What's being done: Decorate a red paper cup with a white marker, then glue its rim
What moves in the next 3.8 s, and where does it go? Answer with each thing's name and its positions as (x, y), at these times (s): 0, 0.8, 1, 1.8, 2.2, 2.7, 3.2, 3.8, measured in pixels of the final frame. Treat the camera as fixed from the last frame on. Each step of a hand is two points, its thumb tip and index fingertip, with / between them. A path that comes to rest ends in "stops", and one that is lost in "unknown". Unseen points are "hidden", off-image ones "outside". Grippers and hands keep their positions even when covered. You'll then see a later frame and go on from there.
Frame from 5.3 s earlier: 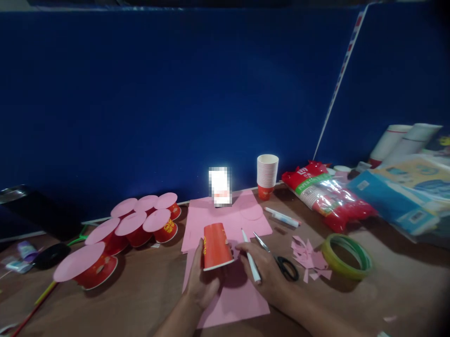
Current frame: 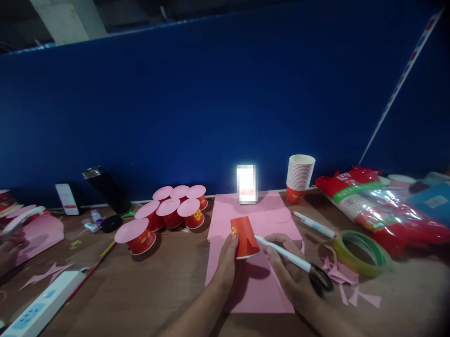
white marker: (283, 253) (283, 242) (280, 241) (276, 246) (286, 251) (282, 249) stops
left hand: (237, 232)/(245, 236) (235, 234)/(242, 231) (234, 234)/(242, 231) (234, 236)/(234, 229) unknown
right hand: (269, 247)/(266, 242) (270, 234)/(267, 229) (269, 235)/(265, 225) (269, 239)/(264, 227) (274, 246)/(267, 237) (270, 245)/(264, 242) stops

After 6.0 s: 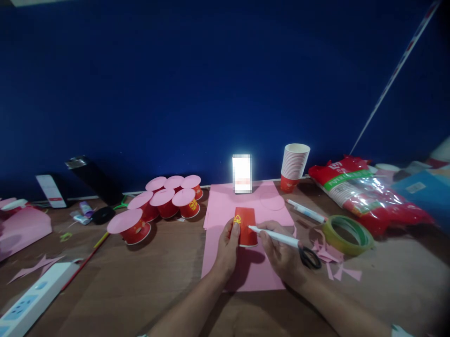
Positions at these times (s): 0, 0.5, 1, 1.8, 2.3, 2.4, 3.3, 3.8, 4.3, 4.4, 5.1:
left hand: (240, 221)/(245, 220) (241, 221)/(245, 220) (241, 221)/(245, 220) (237, 221)/(244, 223) (235, 221)/(240, 219) (235, 220)/(239, 219) (235, 226)/(235, 223) (238, 221)/(239, 219) stops

